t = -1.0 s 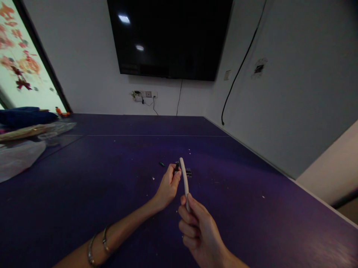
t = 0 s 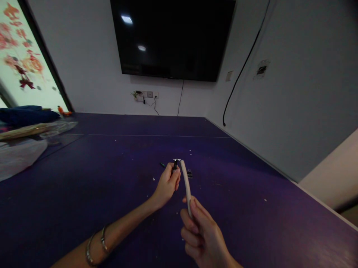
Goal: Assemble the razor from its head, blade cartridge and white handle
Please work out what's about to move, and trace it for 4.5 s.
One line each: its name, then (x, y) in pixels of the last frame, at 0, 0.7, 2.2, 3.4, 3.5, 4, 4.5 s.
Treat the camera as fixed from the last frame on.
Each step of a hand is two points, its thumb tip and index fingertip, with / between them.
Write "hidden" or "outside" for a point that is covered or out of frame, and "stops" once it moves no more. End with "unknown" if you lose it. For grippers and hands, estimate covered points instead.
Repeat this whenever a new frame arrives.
black and silver razor handle: (175, 167) (172, 184) (176, 187) (176, 185) (176, 184) (169, 171) (167, 169)
white toothbrush: (187, 188) (192, 162) (192, 164) (195, 163) (199, 158) (200, 161) (184, 189)
left hand: (181, 169)/(180, 173) (178, 173)/(180, 172) (183, 178)/(183, 179) (183, 174)/(182, 176) (184, 174)/(183, 176) (176, 162)/(175, 162) (173, 160)/(173, 160)
right hand: (191, 198)/(183, 203) (193, 163)/(196, 170) (192, 166)/(194, 173) (195, 164)/(197, 171) (198, 161)/(198, 166) (197, 160)/(196, 168) (182, 185)/(185, 190)

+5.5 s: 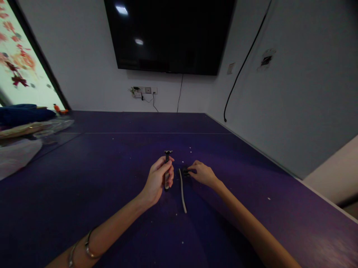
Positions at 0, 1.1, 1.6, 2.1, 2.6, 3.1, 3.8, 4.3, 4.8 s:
black and silver razor handle: (167, 171) (167, 171) (168, 173) (181, 175) (181, 177) (181, 177) (181, 180) (182, 180) (170, 171)
black blade cartridge: (187, 170) (185, 162) (183, 161) (183, 160) (182, 163) (182, 163) (181, 162) (182, 161) (164, 154)
left hand: (174, 162)/(173, 161) (173, 163)/(173, 162) (171, 164)/(175, 163) (184, 178)/(185, 174) (185, 179)/(185, 175) (185, 179)/(185, 175) (187, 178)/(185, 174) (189, 178)/(189, 174) (177, 164)/(172, 162)
right hand: (191, 172)/(187, 170) (190, 164)/(186, 162) (187, 164)/(186, 162) (190, 163)/(186, 160) (190, 165)/(184, 163) (190, 165)/(186, 164) (191, 164)/(194, 168) (191, 163)/(193, 165) (179, 173)/(182, 177)

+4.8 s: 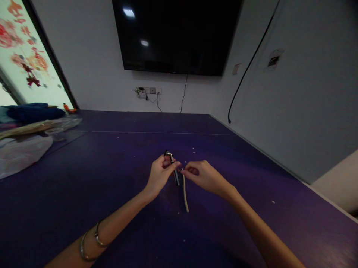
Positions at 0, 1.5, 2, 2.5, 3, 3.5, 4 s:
black and silver razor handle: (174, 169) (174, 182) stops
teal and black blade cartridge: hidden hidden (163, 162) (164, 163) (172, 159) (182, 163) (183, 166)
black blade cartridge: (167, 153) (175, 169) (175, 170) (175, 170) hidden hidden hidden
left hand: (180, 163)/(176, 161) (164, 152)/(165, 162) (162, 164)/(162, 161) (167, 164)/(166, 162) (173, 164)/(175, 156) (182, 171)/(186, 158) (180, 167)/(187, 164)
right hand: (182, 172)/(185, 176) (175, 186)/(179, 193) (190, 169)/(194, 179) (196, 166)/(198, 174) (191, 163)/(190, 164) (185, 167)/(184, 161) (187, 170)/(185, 160)

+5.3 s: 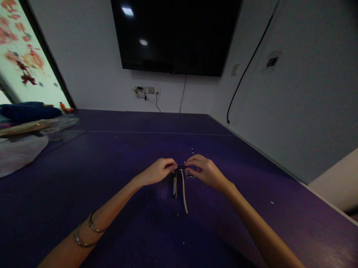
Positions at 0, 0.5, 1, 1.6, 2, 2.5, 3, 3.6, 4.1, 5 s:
black and silver razor handle: (175, 184) (175, 184) (175, 184) (175, 184) (175, 184) (175, 184) (177, 182) (183, 173) (231, 175) (233, 177)
white toothbrush: (183, 191) (183, 191) (183, 191) (183, 191) (183, 191) (183, 191) (183, 191) (183, 191) (184, 191) (195, 189)
teal and black blade cartridge: (181, 167) (190, 169) (190, 172) (190, 172) hidden hidden hidden hidden hidden hidden
black blade cartridge: hidden hidden hidden hidden hidden hidden (173, 169) (183, 156) (222, 161) hidden
left hand: (177, 167)/(178, 171) (186, 175)/(184, 160) (188, 177)/(189, 162) (188, 177)/(189, 162) (188, 171)/(188, 160) (177, 180)/(173, 182) (178, 187)/(174, 187) (185, 179)/(180, 178) (186, 188)/(179, 190) (192, 186)/(189, 187)
right hand: (188, 170)/(184, 167) (195, 169)/(193, 169) (195, 172)/(193, 172) (194, 172)/(192, 172) (197, 168)/(195, 168) (199, 163)/(196, 164) (195, 164)/(192, 166) (182, 169)/(184, 166) (227, 169)/(225, 171) (206, 171)/(205, 171)

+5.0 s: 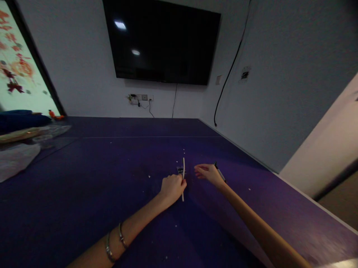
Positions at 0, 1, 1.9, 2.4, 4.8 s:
white toothbrush: (183, 179) (227, 172) (223, 173) stops
clear cartridge tray: (180, 170) (181, 170) (181, 169) (196, 178) hidden
left hand: (183, 180)/(181, 183) (181, 175)/(180, 163) (180, 173)/(180, 162) (195, 183)/(197, 165) (173, 177)/(175, 169)
right hand: (195, 167)/(195, 168) (227, 170)/(228, 172) (223, 166)/(227, 173) (202, 186)/(198, 169) unknown

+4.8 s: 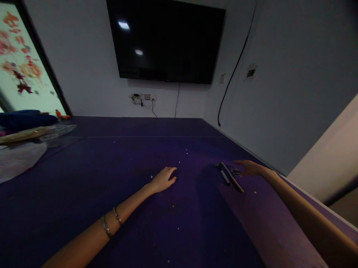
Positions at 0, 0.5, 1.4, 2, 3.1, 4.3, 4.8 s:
black and silver razor handle: (224, 175) (224, 175) (224, 175) (224, 175) (224, 175) (216, 166) (184, 164)
black blade cartridge: hidden hidden hidden hidden hidden (211, 157) (178, 158)
left hand: (176, 178)/(178, 170) (146, 170)/(148, 164) (142, 171)/(143, 166) unknown

